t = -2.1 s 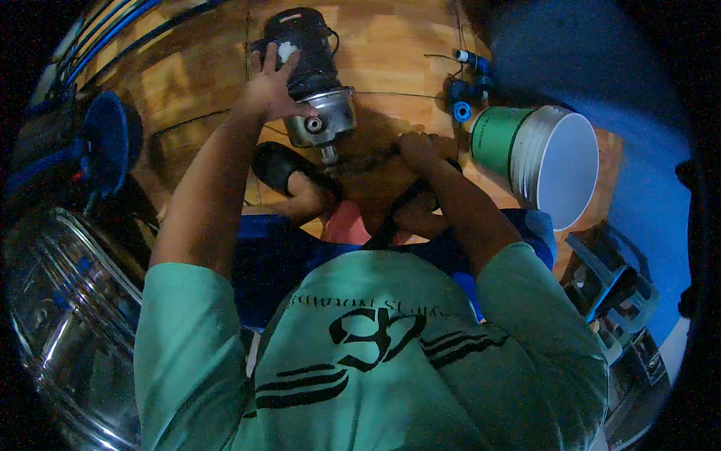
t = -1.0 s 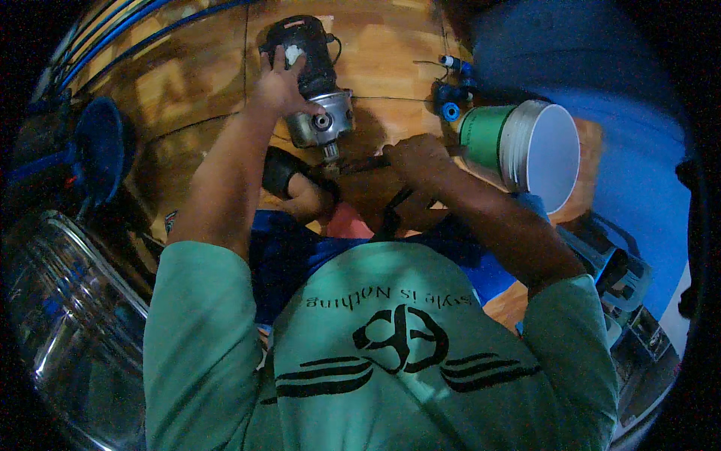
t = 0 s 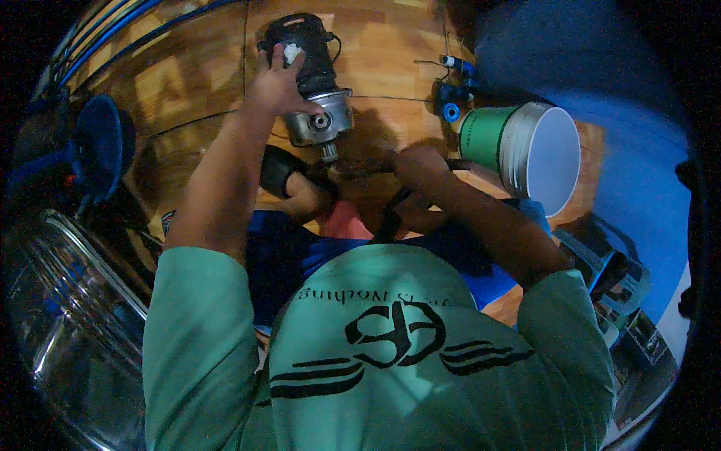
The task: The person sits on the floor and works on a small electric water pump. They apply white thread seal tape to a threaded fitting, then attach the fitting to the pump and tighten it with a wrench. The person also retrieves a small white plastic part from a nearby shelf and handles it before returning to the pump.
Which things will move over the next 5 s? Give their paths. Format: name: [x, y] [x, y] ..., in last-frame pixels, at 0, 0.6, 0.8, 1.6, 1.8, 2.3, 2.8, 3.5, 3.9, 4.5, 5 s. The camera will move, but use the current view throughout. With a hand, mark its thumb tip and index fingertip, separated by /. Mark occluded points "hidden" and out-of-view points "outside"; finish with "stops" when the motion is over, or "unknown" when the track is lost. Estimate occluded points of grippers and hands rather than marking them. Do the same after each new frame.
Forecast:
long dark pipe wrench: [385, 166] [382, 164] [381, 159] [382, 171] [371, 171] [381, 164] [375, 156] [382, 145] [368, 154] [367, 160] [366, 149]
left hand: [313, 115]/[301, 53] [319, 114]/[303, 53] [311, 115]/[296, 56] [321, 115]/[302, 55] [324, 122]/[300, 60] [325, 123]/[298, 61] [314, 128]/[297, 64] [324, 125]/[299, 61] [326, 125]/[298, 61] [325, 122]/[300, 61] [310, 115]/[301, 59]
right hand: [404, 172]/[395, 162] [394, 176]/[387, 164] [400, 156]/[394, 152] [390, 183]/[389, 171] [372, 188]/[373, 176] [394, 173]/[389, 163] [394, 150]/[389, 146] [403, 140]/[400, 135] [373, 162]/[373, 153] [375, 175]/[378, 169] [366, 168]/[355, 156]

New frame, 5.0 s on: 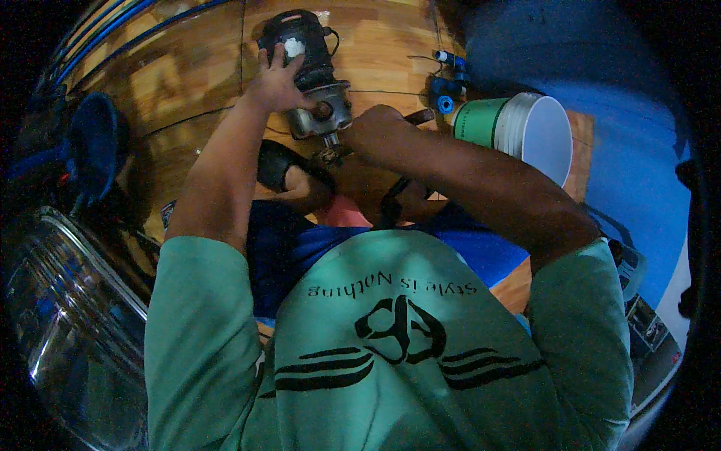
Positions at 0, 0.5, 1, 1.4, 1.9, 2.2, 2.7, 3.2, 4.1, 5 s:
long dark pipe wrench: [366, 138] [386, 151] [369, 146] [380, 149] [371, 149] [383, 152] [378, 148] [381, 152] [383, 149] [381, 155]
left hand: [309, 108]/[300, 54] [321, 116]/[301, 56] [312, 120]/[295, 57] [316, 120]/[296, 58] unknown
right hand: [367, 156]/[355, 146] [409, 155]/[394, 143] [391, 141]/[384, 139] [403, 145]/[394, 141] [371, 167]/[370, 156] [398, 157]/[388, 147] [397, 144]/[388, 140] [405, 148]/[399, 145] [409, 148]/[402, 144] [400, 163]/[390, 157]

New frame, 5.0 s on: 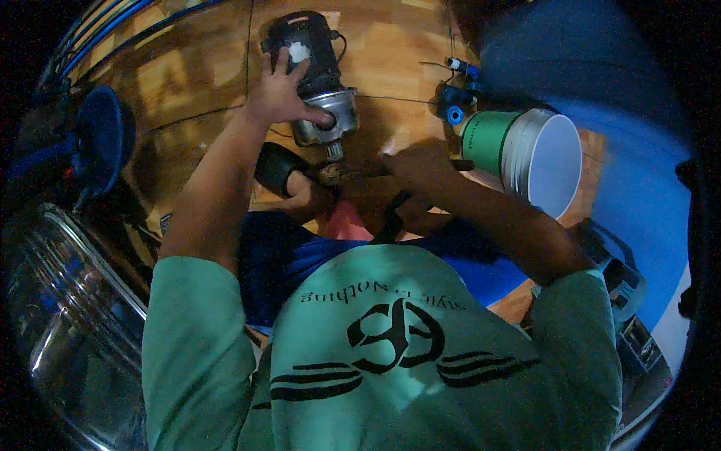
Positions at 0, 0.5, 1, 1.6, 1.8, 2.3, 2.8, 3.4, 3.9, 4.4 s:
long dark pipe wrench: [385, 167] [372, 169] [365, 156] [362, 158] [364, 158] [385, 164] [390, 166] [374, 157] [380, 158] [390, 167]
left hand: [321, 124]/[305, 60] [331, 122]/[308, 57] [327, 116]/[308, 55] [322, 109]/[311, 56] [327, 114]/[312, 55] [332, 122]/[308, 57] [323, 124]/[304, 59] stops
right hand: [404, 177]/[394, 170] [373, 185]/[371, 174] [357, 177]/[362, 167] [358, 174]/[358, 166] [364, 178]/[364, 167] [401, 168]/[393, 161] [397, 167]/[393, 159] [394, 152]/[387, 149] [399, 150]/[394, 149] [404, 167]/[400, 161]

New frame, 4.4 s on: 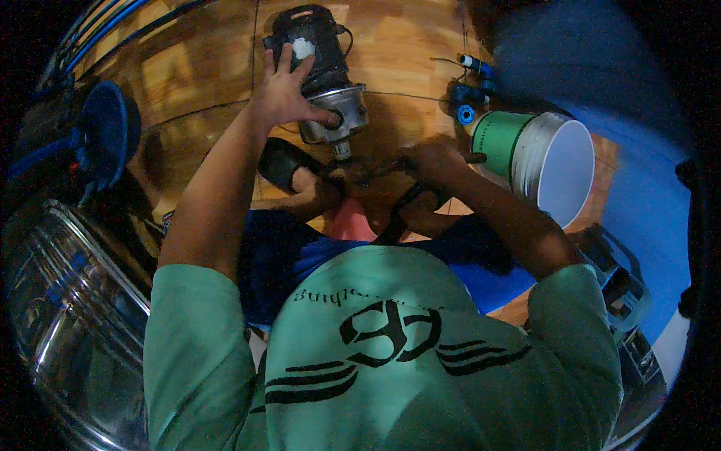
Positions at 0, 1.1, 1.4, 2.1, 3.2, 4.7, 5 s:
long dark pipe wrench: [398, 166] [389, 158] [399, 153] [384, 154] [371, 155] [390, 147] [389, 145]
right hand: [413, 167]/[408, 160] [387, 168]/[389, 160] [409, 161]/[406, 150] [403, 149]/[398, 147] [361, 174]/[366, 165] [412, 138]/[411, 137] [407, 136]/[409, 135]

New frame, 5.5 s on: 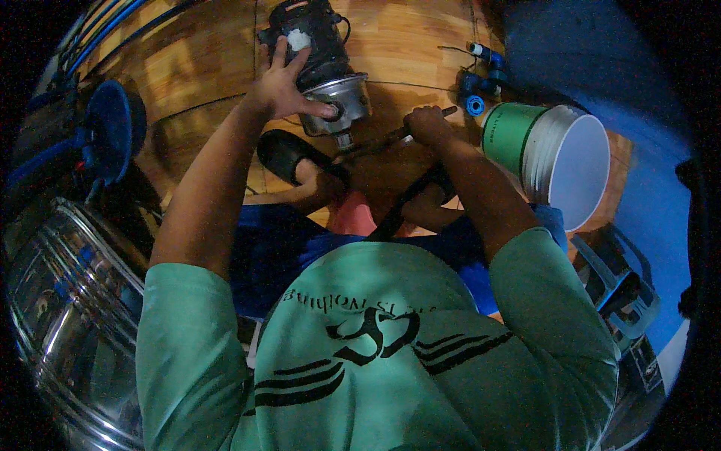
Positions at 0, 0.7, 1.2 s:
right hand: [413, 126]/[414, 126] [419, 129]/[418, 124] [428, 165]/[431, 143]

